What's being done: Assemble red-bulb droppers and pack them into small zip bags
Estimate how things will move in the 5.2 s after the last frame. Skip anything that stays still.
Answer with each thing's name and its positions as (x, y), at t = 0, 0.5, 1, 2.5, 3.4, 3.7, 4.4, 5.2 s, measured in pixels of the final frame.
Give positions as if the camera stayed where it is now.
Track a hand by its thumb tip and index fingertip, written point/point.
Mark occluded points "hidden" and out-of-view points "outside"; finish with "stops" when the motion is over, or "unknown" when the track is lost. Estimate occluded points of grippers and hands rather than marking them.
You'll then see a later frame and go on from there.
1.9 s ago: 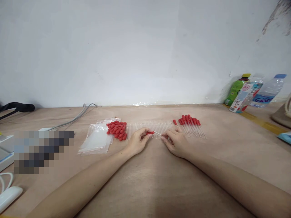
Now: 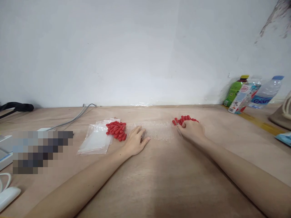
red rubber bulb: hidden hidden hidden (149, 136) (149, 133) (151, 138) (150, 140) (156, 129)
clear dropper tube: hidden hidden hidden (163, 132) (159, 136) (160, 139) (159, 140) (164, 133)
left hand: (149, 138)/(147, 130) (148, 139)/(150, 132) (134, 125)/(133, 124) (151, 136)/(151, 132) (152, 136)/(153, 134) (152, 138)/(155, 139) (154, 142)/(155, 142) (150, 139)/(151, 129)
right hand: (179, 124)/(184, 133) (173, 127)/(177, 133) (176, 128)/(178, 134) (166, 134)/(164, 134) (163, 139)/(161, 139) (164, 139)/(161, 140) (162, 139)/(161, 142) (167, 133)/(166, 138)

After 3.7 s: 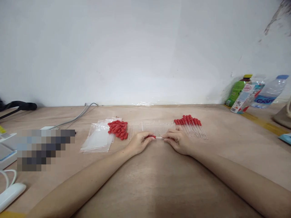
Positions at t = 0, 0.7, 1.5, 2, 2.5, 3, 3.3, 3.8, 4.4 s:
red rubber bulb: (152, 137) (152, 139) (157, 128) (181, 121) hidden hidden hidden hidden hidden
clear dropper tube: (161, 138) (160, 139) (165, 132) hidden hidden hidden hidden hidden hidden
red rubber bulb: hidden hidden hidden hidden hidden hidden (130, 122) (151, 132) (151, 134)
clear dropper tube: hidden hidden hidden hidden hidden hidden (174, 122) (163, 133) (160, 136)
left hand: (154, 137)/(156, 138) (155, 141)/(156, 141) (151, 138)/(153, 128) (149, 137)/(151, 133) (136, 125)/(135, 125) (130, 126)/(125, 129) (131, 123)/(129, 124) (150, 134)/(153, 131) (153, 136)/(153, 136)
right hand: (166, 138)/(162, 139) (164, 138)/(162, 141) (168, 132)/(168, 137) (184, 124)/(188, 131) (175, 128)/(179, 134) (176, 128)/(179, 134) (176, 126)/(177, 128) (168, 135)/(164, 133) (164, 138)/(162, 138)

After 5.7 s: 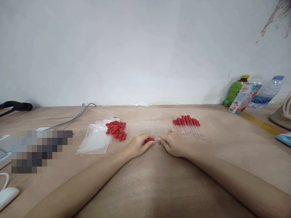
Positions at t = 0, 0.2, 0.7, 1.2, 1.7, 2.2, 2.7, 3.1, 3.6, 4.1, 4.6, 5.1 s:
red rubber bulb: (150, 140) (152, 138) (183, 119) hidden hidden hidden hidden hidden hidden hidden hidden hidden
clear dropper tube: (157, 140) (159, 140) (187, 124) hidden hidden hidden hidden hidden hidden hidden hidden hidden
red rubber bulb: hidden hidden hidden hidden hidden hidden (142, 122) (150, 136) (150, 135) (151, 141) (151, 142) (160, 126)
clear dropper tube: hidden hidden hidden hidden (171, 124) (172, 127) (168, 129) (160, 135) (159, 138) (160, 141) (158, 141) (166, 131)
left hand: (154, 142)/(155, 141) (153, 141)/(154, 135) (151, 141)/(152, 137) (149, 137)/(148, 136) (115, 118)/(114, 118) (114, 122)/(111, 123) (140, 124)/(143, 122) (152, 137)/(153, 136) (152, 136)/(153, 136) (155, 142)/(155, 142) (154, 143)/(154, 143) (149, 139)/(151, 131)
right hand: (159, 140)/(161, 145) (163, 138)/(163, 142) (185, 124)/(189, 131) (175, 126)/(178, 131) (174, 126)/(177, 129) (176, 131)/(176, 132) (173, 133)/(171, 133) (166, 137)/(164, 138) (164, 141)/(163, 143) (165, 139)/(162, 142) (161, 140)/(162, 145) (169, 132)/(171, 137)

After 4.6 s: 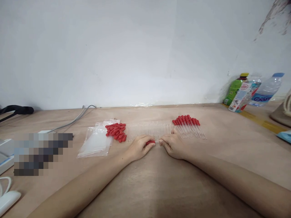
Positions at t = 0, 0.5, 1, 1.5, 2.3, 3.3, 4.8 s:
red rubber bulb: (151, 142) (160, 126) (176, 120) hidden hidden hidden hidden
clear dropper tube: (158, 142) (166, 131) hidden hidden hidden hidden hidden
clear dropper tube: hidden hidden hidden hidden (171, 130) (169, 131) (161, 139)
left hand: (154, 144)/(155, 144) (149, 140)/(151, 131) (151, 141)/(153, 137) (151, 141)/(154, 136) (127, 127)/(122, 129) unknown
right hand: (161, 141)/(163, 146) (169, 132)/(171, 137) (179, 125)/(184, 132) (175, 130)/(180, 136) (172, 132)/(174, 134) (172, 133)/(170, 131) (165, 141)/(162, 140)

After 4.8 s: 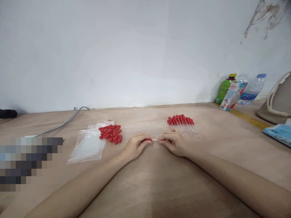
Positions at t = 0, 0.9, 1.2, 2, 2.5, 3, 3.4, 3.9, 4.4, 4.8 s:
red rubber bulb: (149, 140) (149, 141) (147, 140) (147, 143) (147, 145) (176, 115) (189, 121) hidden hidden hidden
clear dropper tube: (157, 140) (158, 140) (156, 140) (155, 143) (154, 144) (181, 121) hidden hidden hidden hidden
clear dropper tube: hidden hidden hidden hidden hidden hidden hidden hidden (165, 124) (161, 131)
left hand: (150, 141)/(152, 141) (151, 143)/(153, 143) (151, 142)/(152, 141) (152, 145)/(151, 144) (151, 146)/(151, 145) (147, 144)/(148, 137) (147, 143)/(149, 137) (147, 144)/(150, 137) (130, 125)/(129, 126) (118, 126)/(119, 126)
right hand: (160, 141)/(157, 141) (162, 140)/(158, 141) (161, 141)/(159, 143) (159, 142)/(160, 147) (156, 144)/(158, 151) (180, 121)/(182, 126) (186, 124)/(190, 130) (168, 128)/(172, 133) (168, 127)/(170, 129) (167, 135)/(163, 134)

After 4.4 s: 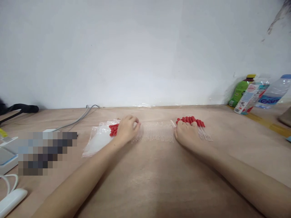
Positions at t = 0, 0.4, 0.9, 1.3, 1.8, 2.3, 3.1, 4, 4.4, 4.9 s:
red rubber bulb: hidden hidden (126, 118) (142, 120) (152, 136) (151, 135) (152, 142) (164, 128) (185, 121) hidden
clear dropper tube: (173, 124) (170, 132) (172, 141) (177, 139) (163, 137) (160, 137) (161, 142) (171, 132) hidden hidden
left hand: (139, 124)/(138, 125) (127, 124)/(128, 124) (127, 120)/(128, 120) (142, 122)/(142, 114) (156, 139)/(150, 138) (154, 138)/(153, 134) (156, 144)/(157, 144) (153, 143)/(154, 134) (153, 144)/(155, 141) (153, 144)/(155, 143)
right hand: (177, 128)/(179, 130) (176, 136)/(172, 135) (178, 142)/(176, 144) (183, 140)/(180, 141) (170, 139)/(169, 141) (165, 140)/(164, 141) (166, 142)/(164, 144) (173, 132)/(174, 136) (185, 123)/(190, 132) (179, 130)/(184, 137)

